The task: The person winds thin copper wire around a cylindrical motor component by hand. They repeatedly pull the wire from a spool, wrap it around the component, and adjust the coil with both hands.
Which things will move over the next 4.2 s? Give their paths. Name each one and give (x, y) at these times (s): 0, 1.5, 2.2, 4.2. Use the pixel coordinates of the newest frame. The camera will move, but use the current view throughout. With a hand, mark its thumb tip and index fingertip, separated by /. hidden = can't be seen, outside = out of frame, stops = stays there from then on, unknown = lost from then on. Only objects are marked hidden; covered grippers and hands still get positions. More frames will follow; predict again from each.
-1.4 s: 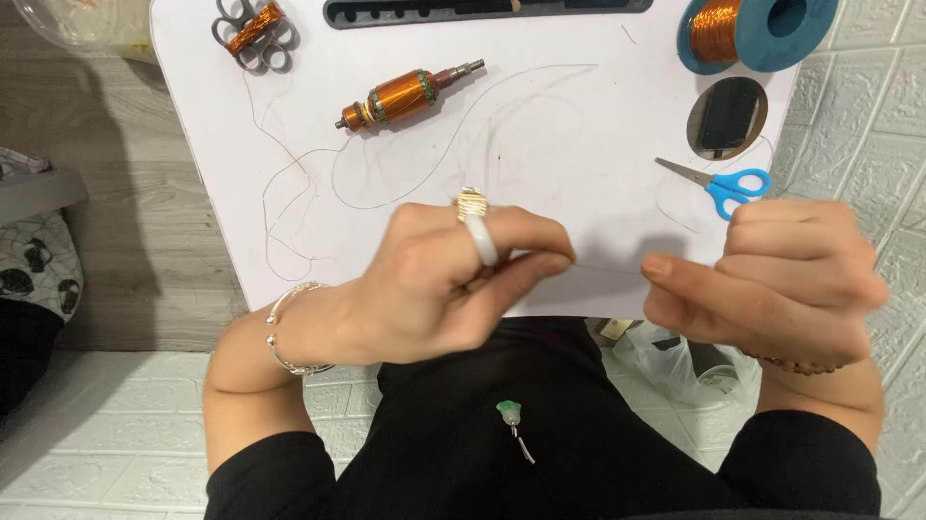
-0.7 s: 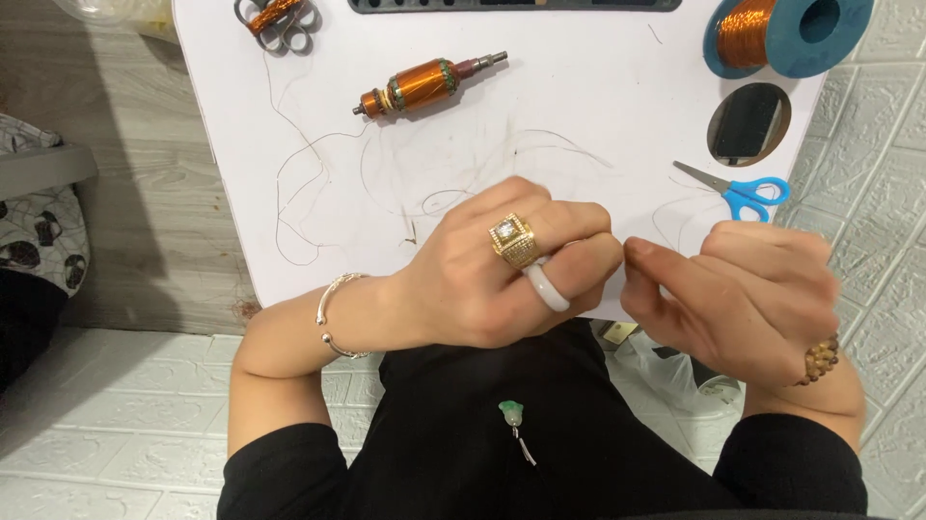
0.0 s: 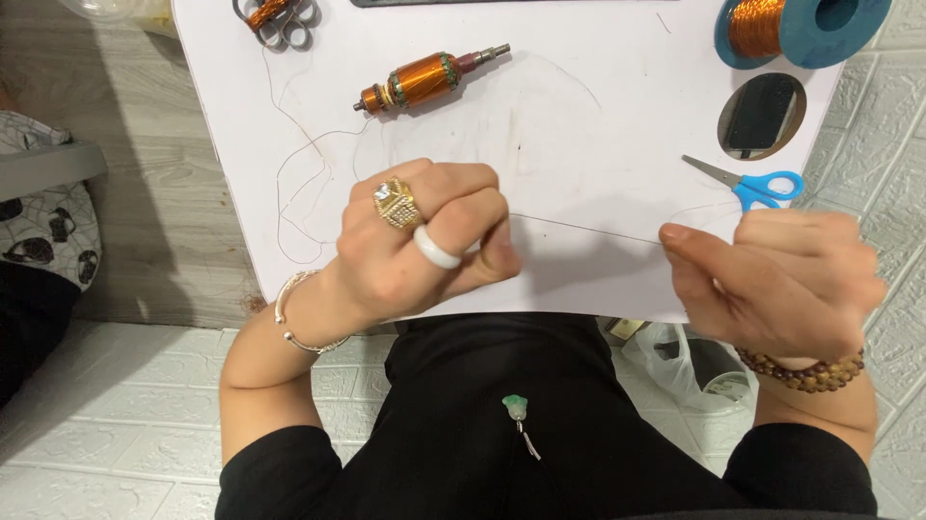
thin copper wire strand: (586, 228) (510, 275) (522, 242) (503, 247)
left hand: (503, 210)/(494, 210) (427, 310)/(413, 295) (304, 270)/(289, 287) (340, 361)/(344, 312)
right hand: (676, 236)/(679, 235) (617, 251)/(604, 255) (764, 195)/(752, 196) unknown

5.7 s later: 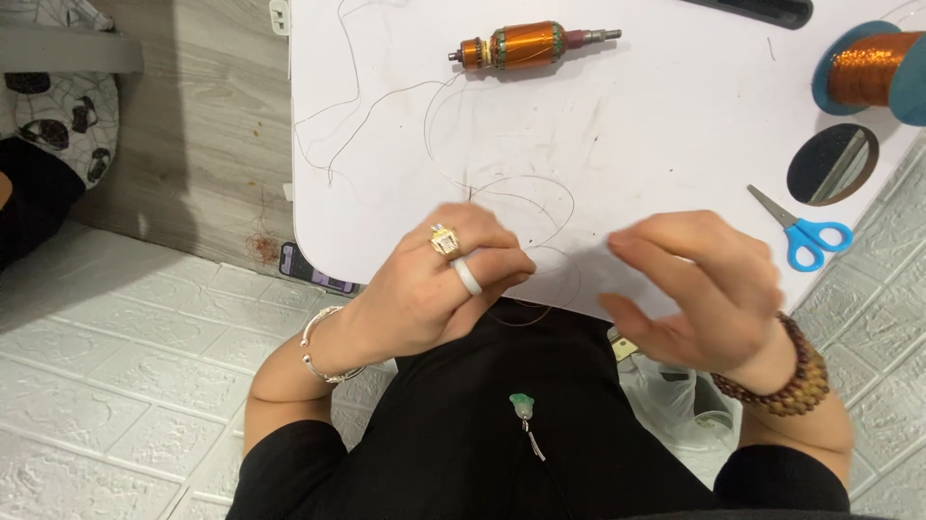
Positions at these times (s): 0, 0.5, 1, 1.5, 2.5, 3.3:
thin copper wire strand: (557, 231) (558, 276) (553, 246) (554, 232) (525, 256) (539, 232)
left hand: (520, 267)/(526, 263) (543, 279)/(546, 271) (525, 264)/(542, 266) (491, 253)/(499, 253) (509, 263)/(517, 255) (493, 252)/(501, 253)
right hand: (611, 285)/(619, 241) (566, 272)/(572, 285) (589, 267)/(591, 280) (561, 297)/(578, 246) (530, 252)/(528, 258) (561, 273)/(566, 244)

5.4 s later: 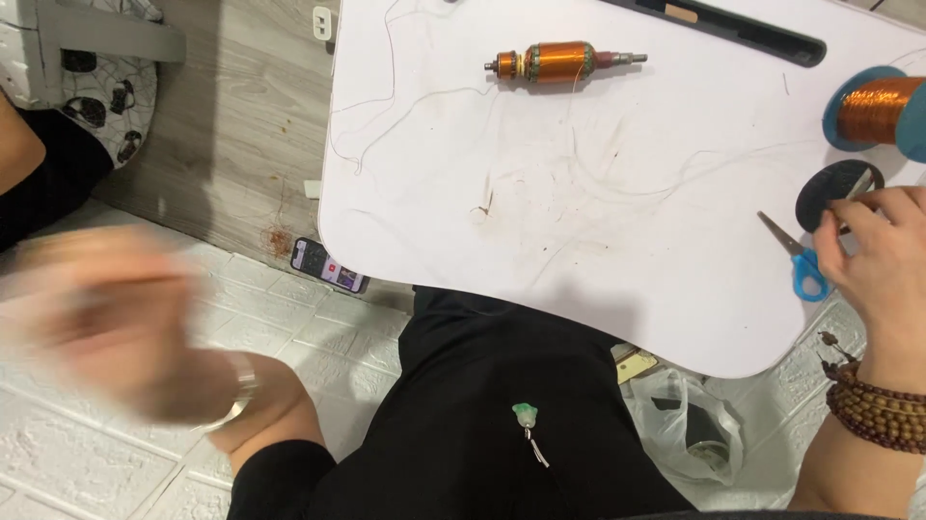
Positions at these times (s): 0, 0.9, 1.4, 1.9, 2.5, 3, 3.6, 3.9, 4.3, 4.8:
thin copper wire strand: (637, 195) (673, 137) (571, 138) (564, 146) (551, 110) (519, 122) (522, 143) (523, 142) (525, 153) (526, 146)
left hand: (300, 265)/(296, 272) (557, 263)/(576, 266) (500, 92)/(498, 82) (504, 70)/(504, 59) (507, 62)/(506, 48) (512, 62)/(514, 27) (523, 47)/(520, 22) (508, 46)/(507, 36) (510, 44)/(509, 32) (513, 47)/(515, 28)
right hand: (831, 213)/(833, 213) (529, 176)/(512, 164) (588, 172)/(605, 180) (581, 189)/(583, 181) (583, 187)/(588, 180) (612, 99)/(627, 60) (616, 64)/(618, 43) stops

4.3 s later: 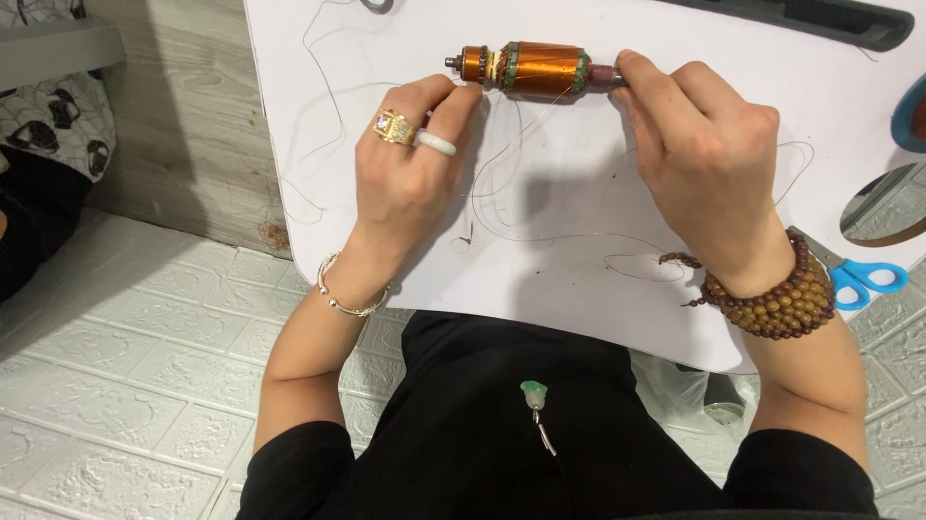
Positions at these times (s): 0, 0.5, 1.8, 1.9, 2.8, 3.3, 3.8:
left hand: (478, 96)/(474, 86) (484, 92)/(481, 76) (483, 92)/(487, 81) (473, 88)/(487, 79) (496, 90)/(491, 84) (494, 86)/(487, 79) (493, 83)/(482, 75)

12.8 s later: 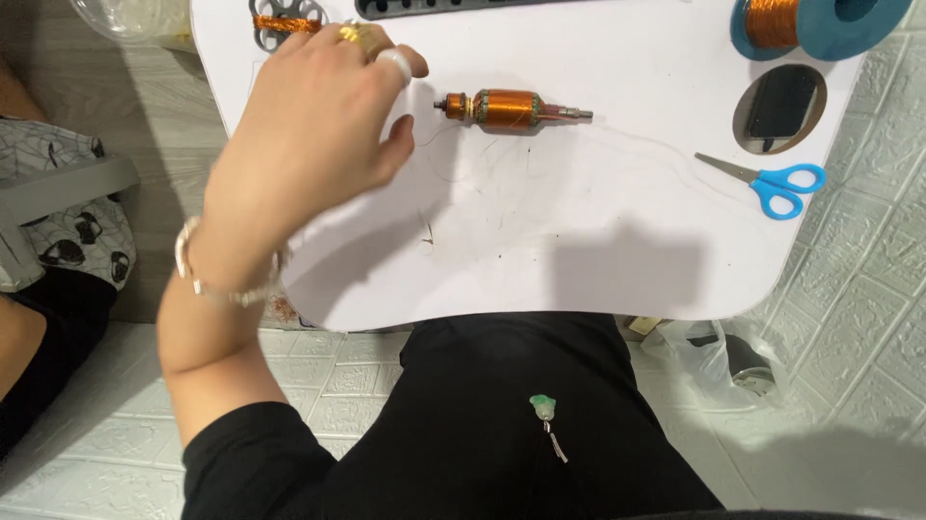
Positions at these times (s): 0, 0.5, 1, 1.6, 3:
copper-wound motor armature: (509, 110) (509, 110) (495, 119) (477, 120) (483, 125)
thin copper wire strand: hidden (597, 139) (561, 144) (658, 149) (653, 193)
left hand: (400, 114)/(409, 76) (500, 200)/(489, 194) (463, 178)/(450, 86) (434, 111)/(418, 101) (488, 124)/(465, 89)

